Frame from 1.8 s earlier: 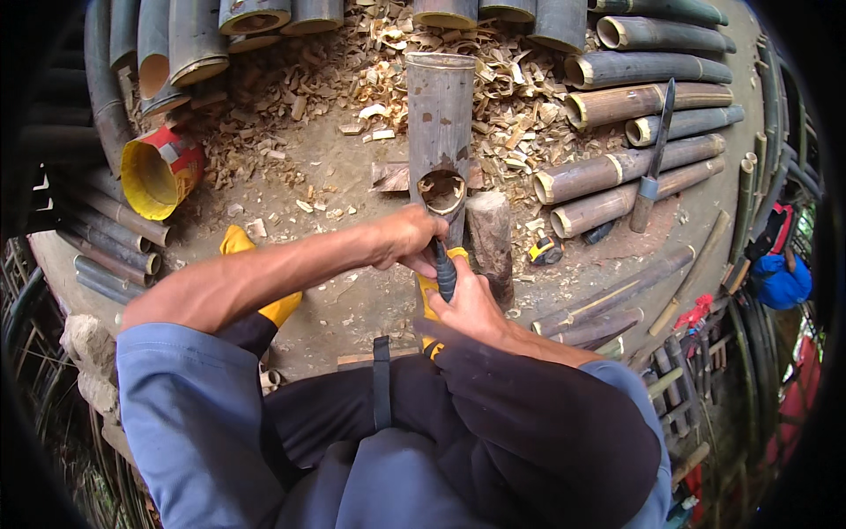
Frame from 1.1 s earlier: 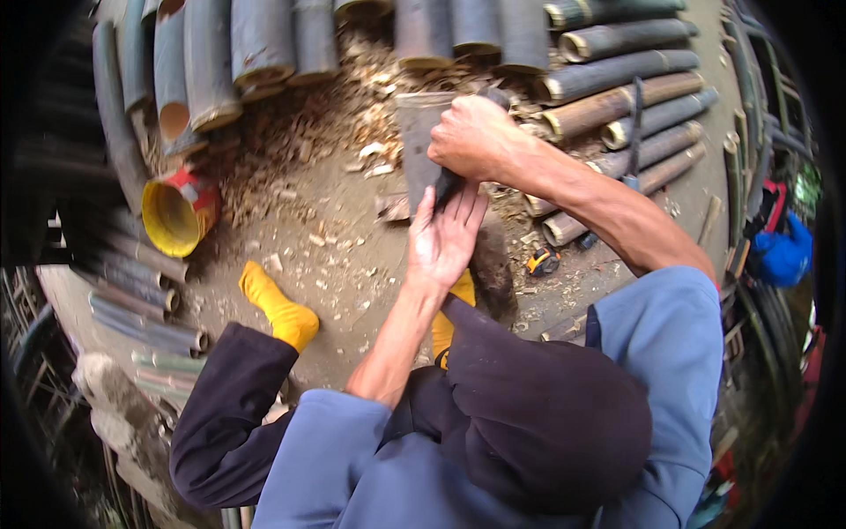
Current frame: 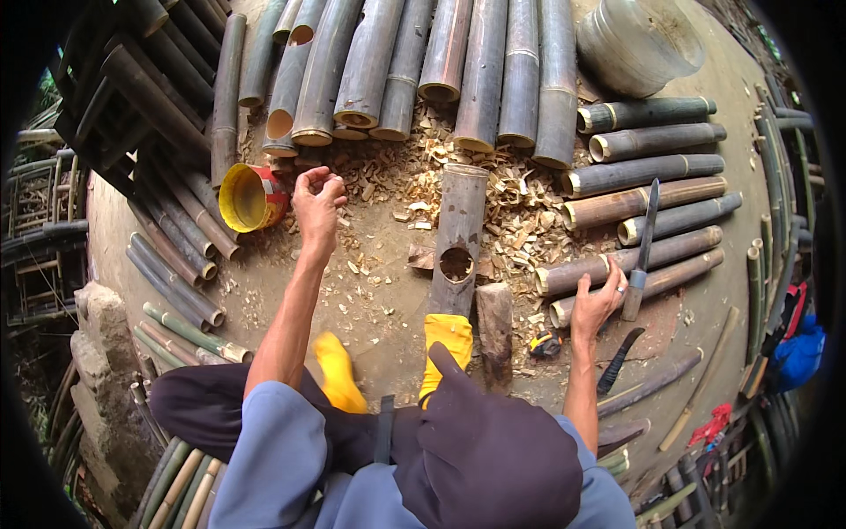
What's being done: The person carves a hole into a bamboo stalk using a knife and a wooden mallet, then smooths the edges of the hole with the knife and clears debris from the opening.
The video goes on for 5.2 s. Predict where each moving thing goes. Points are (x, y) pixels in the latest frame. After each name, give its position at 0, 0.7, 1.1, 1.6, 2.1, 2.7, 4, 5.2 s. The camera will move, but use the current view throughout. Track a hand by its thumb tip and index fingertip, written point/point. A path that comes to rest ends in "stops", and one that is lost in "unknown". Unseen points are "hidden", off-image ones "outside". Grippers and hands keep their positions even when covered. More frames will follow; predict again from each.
long machete with blue-banded handle: (642, 251) (651, 280) (641, 313) stops
brown bamboo pole with pale node ring: (631, 261) (631, 261) (631, 261) (657, 257) (619, 293) (509, 192) (700, 305) (646, 249)
left hand: (336, 179)/(328, 172) (398, 235)/(396, 227) (437, 261)/(437, 254) (487, 302)/(489, 295) (507, 256)/(507, 240) (556, 220)/(541, 78) (506, 306)/(496, 254) (445, 295)/(454, 272)
right hand: (590, 276)/(614, 256) (608, 305)/(627, 313) (606, 325)/(624, 335) (554, 259)/(610, 256) (535, 357)/(549, 327) (452, 275)/(477, 236) (677, 341)/(599, 250) (615, 320)/(632, 323)

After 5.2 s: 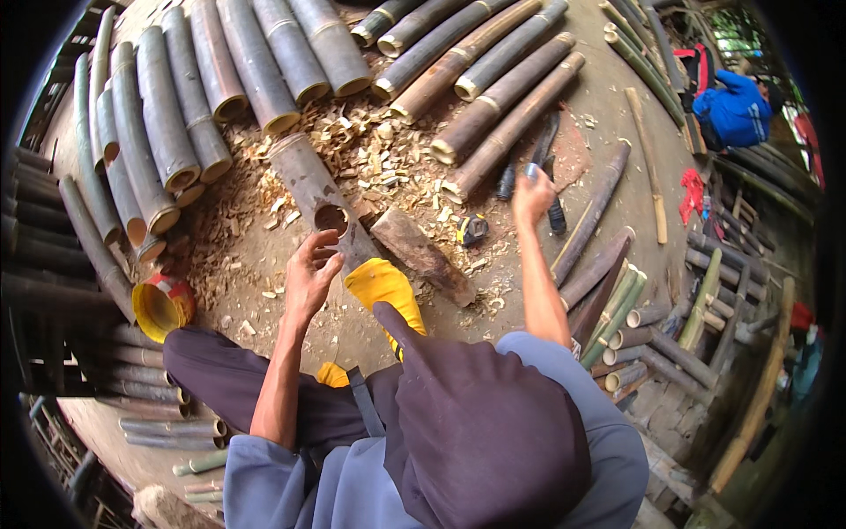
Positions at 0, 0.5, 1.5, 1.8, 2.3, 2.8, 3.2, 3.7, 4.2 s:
curved carving knife with black handle: (555, 208) (559, 200) (369, 237) (262, 264) (456, 201) (417, 253) (389, 227) (329, 203) (378, 210)
thick wooden log mallet: (423, 257) (423, 257) (423, 257) (423, 257) (418, 253) (468, 283) stops
left hand: (340, 257)/(335, 233) (341, 282)/(336, 265) (336, 294)/(324, 285) (312, 297)/(304, 275) (417, 249)/(376, 225) (390, 264)/(395, 244) (382, 222)/(388, 229) (322, 212)/(330, 196) (370, 204)/(381, 201)
right hand: (518, 175)/(536, 168) (546, 223)/(560, 221) (155, 308)/(155, 286) (275, 288)/(259, 260) (449, 243)/(455, 227) (420, 269)/(421, 248) (413, 235)/(411, 217) (342, 175)/(336, 169) (419, 195)/(411, 187)

